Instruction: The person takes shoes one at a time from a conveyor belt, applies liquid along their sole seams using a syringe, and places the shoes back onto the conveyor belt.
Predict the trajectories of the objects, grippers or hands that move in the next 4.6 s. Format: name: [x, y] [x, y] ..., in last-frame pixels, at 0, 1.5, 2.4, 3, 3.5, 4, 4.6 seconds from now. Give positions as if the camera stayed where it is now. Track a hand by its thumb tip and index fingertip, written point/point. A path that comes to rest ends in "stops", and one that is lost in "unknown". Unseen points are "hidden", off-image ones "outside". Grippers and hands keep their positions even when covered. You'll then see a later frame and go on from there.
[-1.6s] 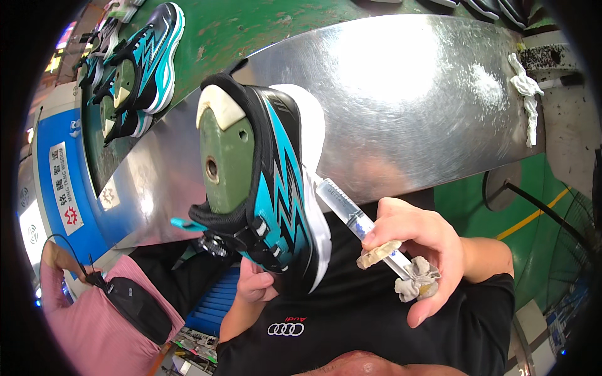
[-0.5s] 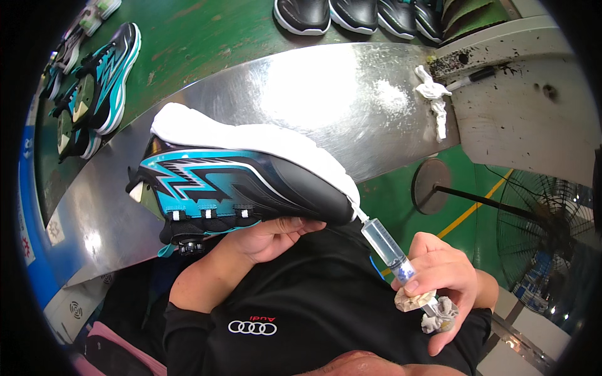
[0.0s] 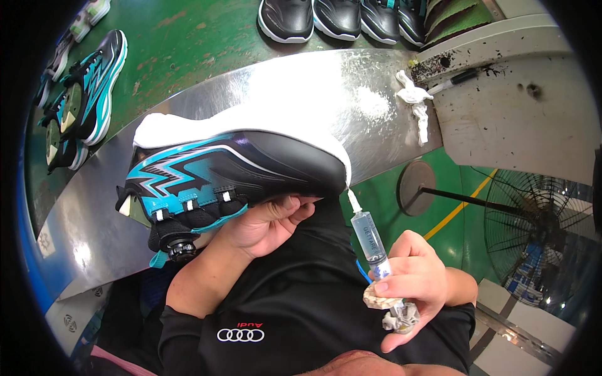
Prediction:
clear syringe with cloth-wrapped plunger: [378, 260] [367, 150] [348, 127] [347, 130] [378, 130] [388, 145] [301, 143]
black and teal sneaker: [230, 179] [199, 194] [45, 147] stops
black and teal sneaker: [94, 87] [94, 87] [108, 72] [126, 115] [185, 137] [193, 129] [180, 174]
left hand: [283, 208]/[297, 186] [228, 277]/[240, 228] [107, 124]/[92, 121] [118, 145]/[94, 114] [115, 126]/[119, 113] [155, 66]/[153, 74] [122, 181]/[119, 108]
right hand: [382, 345]/[375, 289] [341, 210]/[362, 153] [327, 188]/[346, 132] [327, 190]/[344, 134] [372, 180]/[381, 128] [391, 204]/[389, 142] [522, 253]/[334, 126]

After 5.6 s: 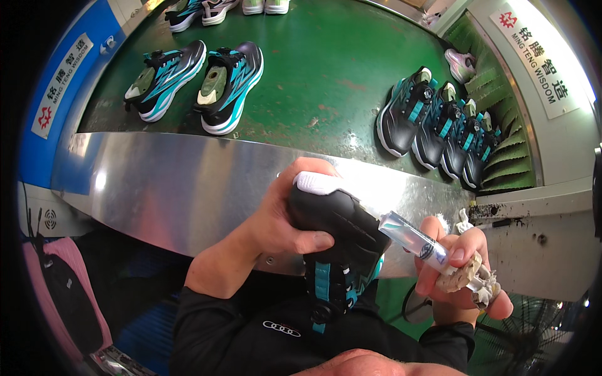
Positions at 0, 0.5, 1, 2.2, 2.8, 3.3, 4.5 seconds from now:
clear syringe with cloth-wrapped plunger: [431, 252] [424, 249] [407, 253] [394, 291] [384, 277] [368, 280] [403, 329]
black and teal sneaker: [339, 244] [327, 223] [312, 214] [300, 219] [258, 223] [239, 239] [293, 240]
left hand: [328, 246]/[331, 175] [316, 207]/[319, 147] [273, 166]/[304, 142] [255, 127]/[284, 127] [208, 170]/[227, 171] [184, 259]/[196, 238] [318, 316]/[342, 294]
right hand: [511, 315]/[453, 258] [485, 307]/[437, 253] [462, 309]/[417, 254] [432, 336]/[401, 296] [411, 328]/[389, 283] [382, 335]/[375, 285] outside/[408, 336]

